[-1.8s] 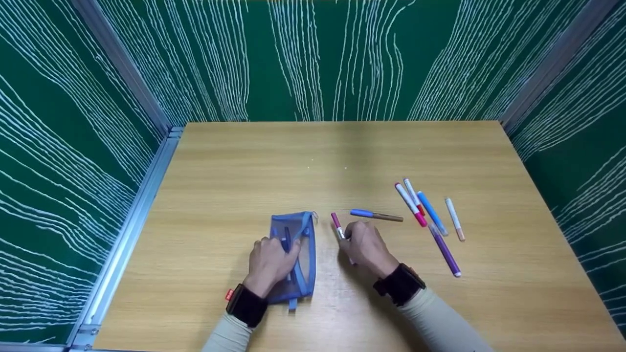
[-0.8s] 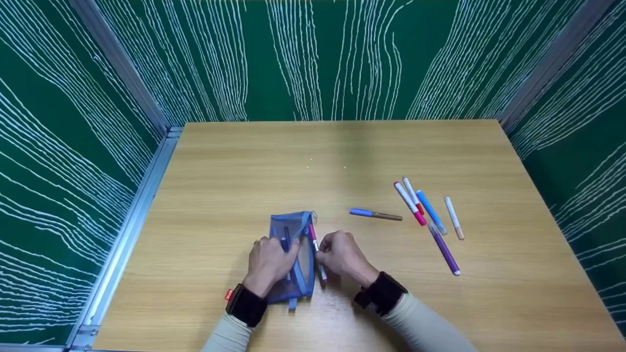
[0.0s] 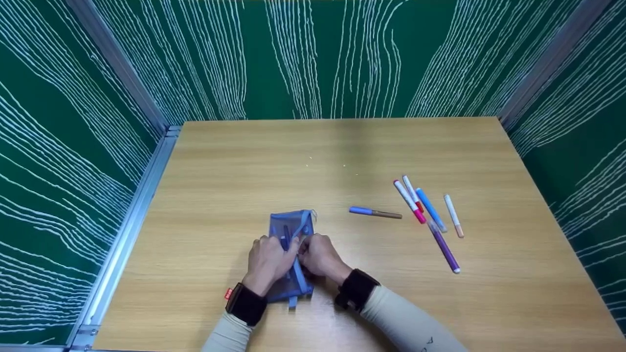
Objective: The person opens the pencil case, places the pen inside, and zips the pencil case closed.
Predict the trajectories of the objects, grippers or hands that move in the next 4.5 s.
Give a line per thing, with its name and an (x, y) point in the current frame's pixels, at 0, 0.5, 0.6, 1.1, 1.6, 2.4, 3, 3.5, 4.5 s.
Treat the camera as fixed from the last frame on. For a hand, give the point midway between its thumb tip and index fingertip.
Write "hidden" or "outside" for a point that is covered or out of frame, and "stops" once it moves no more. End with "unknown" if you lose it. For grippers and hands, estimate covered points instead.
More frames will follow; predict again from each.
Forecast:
right hand: (313, 255) (308, 252) (308, 253) (308, 257) (310, 256) (343, 226) (375, 212) (388, 212) (382, 216)

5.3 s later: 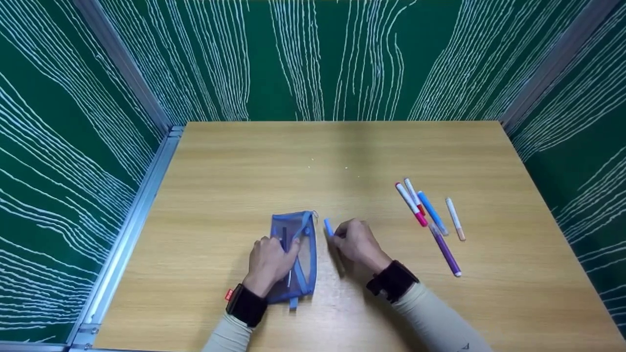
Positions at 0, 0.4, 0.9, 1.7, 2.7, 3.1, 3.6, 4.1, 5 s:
brown pen with blue cap: (335, 247) (319, 251) (307, 253) (295, 254) (285, 254) stops
right hand: (344, 237) (329, 243) (319, 243) (309, 248) (309, 248) (316, 242) (343, 225) (364, 214) (399, 202)

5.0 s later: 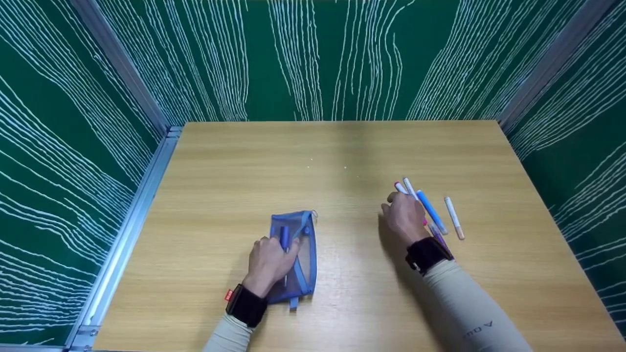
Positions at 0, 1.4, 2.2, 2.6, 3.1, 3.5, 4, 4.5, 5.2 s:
white marker with pink cap: (411, 203) (410, 204) (379, 212) (364, 220) (346, 232) (333, 242) (316, 251) (303, 252) (289, 256)
right hand: (398, 202) (428, 204) (391, 210) (375, 220) (359, 231) (345, 242) (329, 250) (316, 250) (309, 251)

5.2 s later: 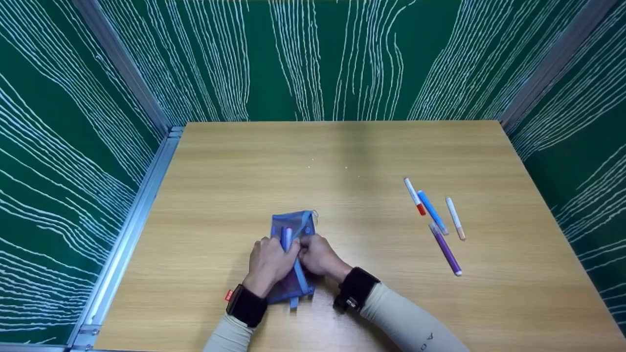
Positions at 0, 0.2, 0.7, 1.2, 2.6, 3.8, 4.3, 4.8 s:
right hand: (310, 251) (310, 253) (311, 249) (310, 250) (364, 230) (416, 217) (434, 217) (446, 225)

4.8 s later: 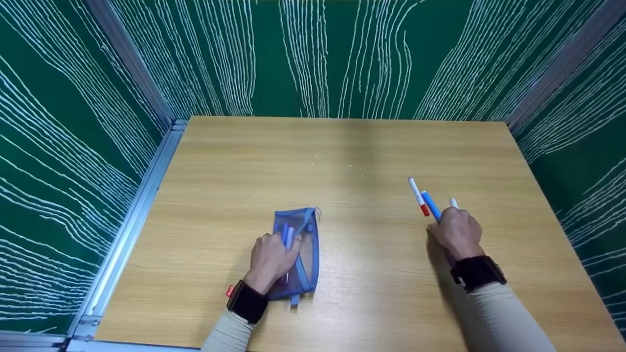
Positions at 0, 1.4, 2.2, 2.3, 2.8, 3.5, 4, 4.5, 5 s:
purple pen: hidden (434, 245) (405, 242) (400, 242) (387, 243) (365, 242) (346, 243) (318, 247) (306, 253)
right hand: (450, 226) (445, 240) (412, 235) (408, 236) (395, 239) (374, 237) (356, 237) (330, 242) (316, 249)

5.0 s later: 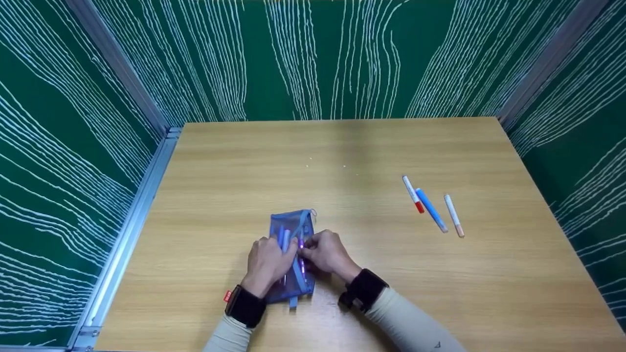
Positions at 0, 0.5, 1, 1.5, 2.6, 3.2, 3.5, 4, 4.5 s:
purple pen: (302, 254) (293, 257) stops
right hand: (312, 250) (310, 251) (320, 245) (341, 234) (389, 206) (413, 193) (423, 197) (429, 199) (430, 199)

